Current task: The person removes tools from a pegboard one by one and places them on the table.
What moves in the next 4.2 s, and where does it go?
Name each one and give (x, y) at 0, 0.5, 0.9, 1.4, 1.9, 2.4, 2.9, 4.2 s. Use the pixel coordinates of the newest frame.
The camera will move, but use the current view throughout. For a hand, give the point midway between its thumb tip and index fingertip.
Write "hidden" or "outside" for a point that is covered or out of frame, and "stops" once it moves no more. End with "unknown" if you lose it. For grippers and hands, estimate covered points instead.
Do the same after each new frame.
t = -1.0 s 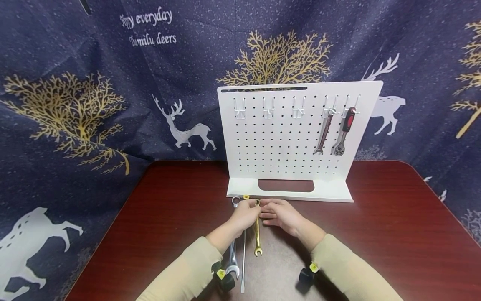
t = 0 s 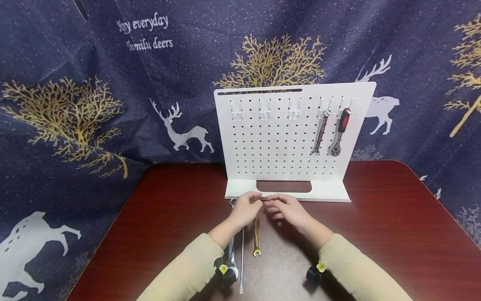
small silver combination wrench: (321, 132) (321, 132) (321, 132) (321, 132) (321, 132) (321, 132) (323, 132) (327, 143)
left hand: (261, 199) (270, 187) (277, 179) (288, 167) (303, 151) (321, 128) (333, 112) (337, 112)
right hand: (268, 201) (282, 192) (293, 186) (309, 175) (322, 157) (324, 146) (324, 141) (325, 160)

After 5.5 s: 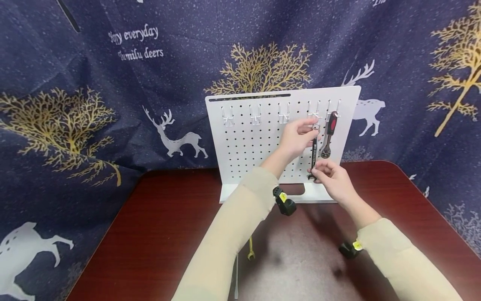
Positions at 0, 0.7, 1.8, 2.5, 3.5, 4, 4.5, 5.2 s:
small silver combination wrench: (314, 153) (299, 169) (281, 189) (271, 206) (264, 223) (263, 229) (260, 231) (259, 232)
left hand: (318, 125) (299, 144) (282, 165) (271, 180) (262, 197) (261, 205) (258, 209) (256, 212)
right hand: (312, 169) (299, 185) (282, 205) (272, 217) (266, 216) (265, 207) stops

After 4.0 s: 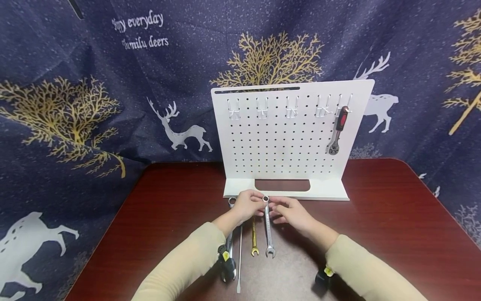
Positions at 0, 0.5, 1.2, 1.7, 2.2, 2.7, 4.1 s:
left hand: (265, 202) (262, 206) (261, 208) (262, 208) (263, 204) (272, 189) (323, 141)
right hand: (270, 204) (269, 206) (268, 205) (268, 206) (270, 204) (283, 195) (334, 158)

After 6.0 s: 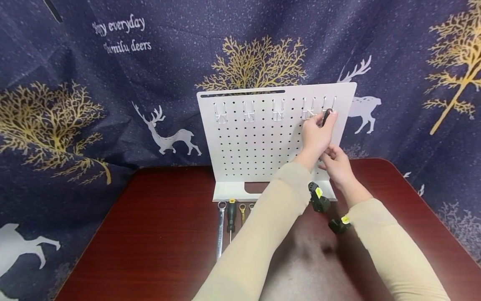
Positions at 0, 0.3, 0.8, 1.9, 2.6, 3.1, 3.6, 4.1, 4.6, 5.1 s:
ratchet with red and black handle: (325, 132) (326, 132) (328, 137) (329, 145) (325, 154) (308, 166) (297, 177) (286, 187) (276, 199) (268, 211)
left hand: (331, 112) (332, 114) (334, 116) (335, 117) (329, 129) (312, 144) (300, 158) (289, 169) (278, 180) (269, 189)
right hand: (321, 147) (320, 149) (322, 153) (331, 157) (323, 167) (308, 180) (295, 191) (284, 202) (275, 211) (268, 219)

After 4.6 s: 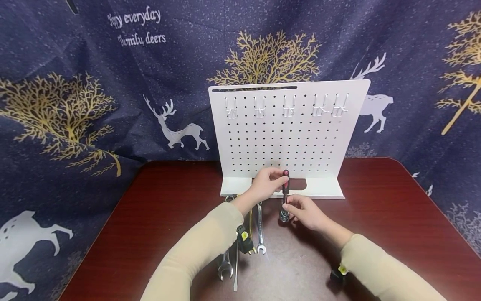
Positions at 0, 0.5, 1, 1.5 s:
ratchet with red and black handle: (285, 196) (277, 207) (273, 213) (273, 221)
left hand: (287, 177) (278, 186) (273, 191) (273, 199)
right hand: (284, 207) (276, 215) (275, 214) (276, 200)

